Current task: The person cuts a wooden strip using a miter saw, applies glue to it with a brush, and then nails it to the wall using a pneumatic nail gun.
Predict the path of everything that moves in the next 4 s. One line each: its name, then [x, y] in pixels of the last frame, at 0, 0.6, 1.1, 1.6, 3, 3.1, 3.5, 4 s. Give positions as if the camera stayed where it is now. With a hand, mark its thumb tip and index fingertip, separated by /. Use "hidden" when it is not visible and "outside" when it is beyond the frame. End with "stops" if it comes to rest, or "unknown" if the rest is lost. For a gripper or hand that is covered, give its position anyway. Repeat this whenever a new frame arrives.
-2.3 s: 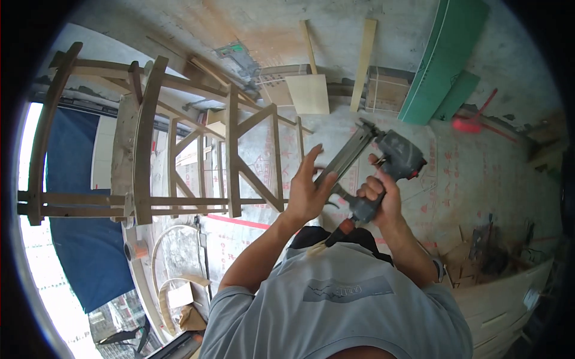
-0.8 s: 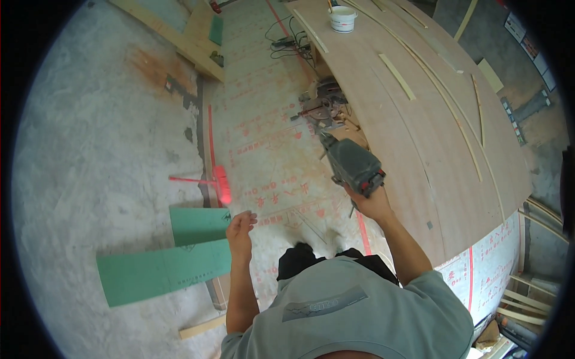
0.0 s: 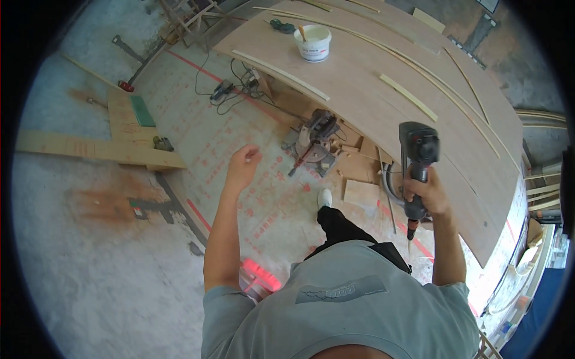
grey pneumatic nail gun: [418, 162] [364, 97] [350, 109] [349, 105] [370, 49] [386, 56] outside hidden
kerf-cut wooden strip: [281, 74] [281, 74] [281, 74] [281, 74] [303, 74] [309, 76] [426, 212] hidden
left hand: [257, 155]/[255, 148] [233, 76]/[234, 69] [246, 61]/[245, 51] [262, 74]/[261, 70] [291, 91]/[308, 82] [292, 89]/[306, 83] [358, 171]/[372, 166] outside
right hand: [405, 185]/[408, 186] [347, 111]/[360, 112] [337, 119]/[346, 118] [340, 117]/[347, 115] [340, 70]/[376, 44] [348, 73]/[401, 50] unknown

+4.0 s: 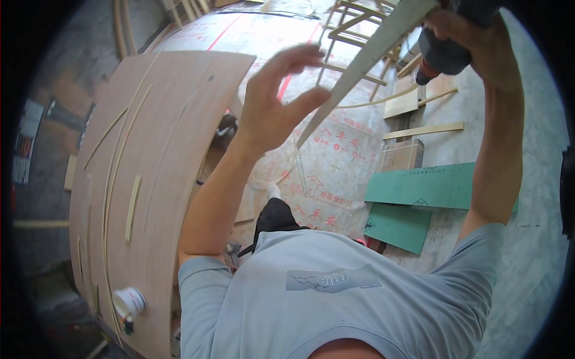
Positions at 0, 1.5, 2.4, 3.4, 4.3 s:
grey pneumatic nail gun: [454, 36] [454, 36] hidden hidden outside
kerf-cut wooden strip: [361, 66] outside outside outside outside
left hand: [330, 95]/[317, 50] outside unknown
right hand: [425, 21]/outside [442, 37]/[445, 38] outside outside outside

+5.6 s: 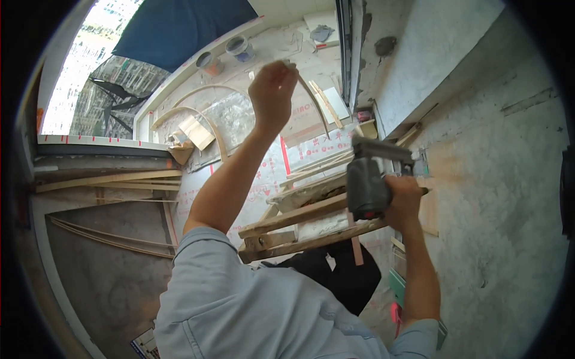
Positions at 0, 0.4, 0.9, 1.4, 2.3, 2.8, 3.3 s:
grey pneumatic nail gun: [373, 178] [372, 180] [371, 175] [468, 155] hidden hidden hidden
kerf-cut wooden strip: [314, 101] [348, 60] [343, 37] outside hidden hidden hidden
left hand: [293, 72]/[288, 67] [337, 33]/[330, 24] outside outside unknown
right hand: [375, 198]/[384, 189] [375, 198]/[379, 190] [373, 194]/[380, 186] [456, 179]/[460, 176] unknown

